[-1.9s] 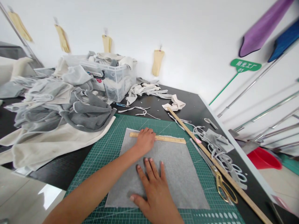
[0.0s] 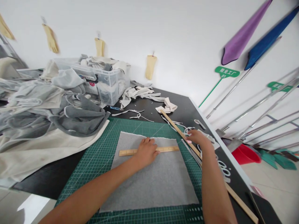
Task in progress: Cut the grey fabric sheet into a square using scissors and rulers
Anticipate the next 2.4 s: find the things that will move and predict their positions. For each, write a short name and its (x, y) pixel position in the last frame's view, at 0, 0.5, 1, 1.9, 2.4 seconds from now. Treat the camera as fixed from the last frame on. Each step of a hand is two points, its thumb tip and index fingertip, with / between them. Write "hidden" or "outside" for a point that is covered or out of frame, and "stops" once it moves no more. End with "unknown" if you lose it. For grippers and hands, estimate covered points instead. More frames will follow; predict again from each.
long wooden ruler: (196, 151) (198, 151) (189, 134) (145, 146) (145, 147)
pink tailor's chalk: (189, 141) hidden hidden hidden (167, 141)
left hand: (159, 152)/(155, 150) (159, 155)/(156, 153) (164, 154)/(164, 145) (146, 143)/(150, 136) (148, 144)/(146, 146)
right hand: (187, 138)/(186, 135) (186, 140)/(186, 140) (169, 130)/(165, 130) (156, 137)/(151, 139) (164, 147)/(165, 145)

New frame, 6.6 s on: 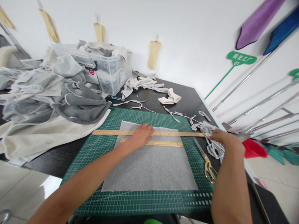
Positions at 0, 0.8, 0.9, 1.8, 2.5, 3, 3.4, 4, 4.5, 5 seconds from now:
left hand: (150, 134)/(152, 136) (150, 132)/(150, 132) (148, 132)/(148, 131) (152, 135)/(147, 130) (156, 154)/(151, 128) (152, 163)/(152, 132) (151, 164)/(152, 133) (157, 144)/(151, 129) (151, 133)/(149, 130) (151, 132)/(149, 132)
right hand: (207, 135)/(210, 134) (169, 135)/(173, 133) (169, 134)/(173, 132) (167, 134)/(171, 131) (168, 142)/(169, 130) (169, 143)/(169, 129) (169, 143)/(169, 129) (169, 142)/(169, 129) (169, 138)/(169, 130) (171, 138)/(170, 131)

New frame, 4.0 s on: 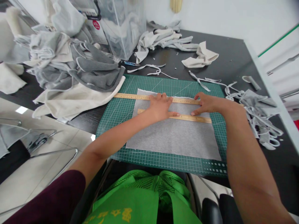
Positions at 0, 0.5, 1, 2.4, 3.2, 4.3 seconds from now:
left hand: (178, 115)/(171, 98) (172, 103)/(169, 100) (172, 101)/(169, 101) (169, 100)/(169, 102) stops
right hand: (192, 114)/(193, 100) (193, 110)/(194, 100) (196, 110)/(196, 102) (214, 110)/(216, 105) (215, 109)/(216, 104) (222, 111)/(227, 106)

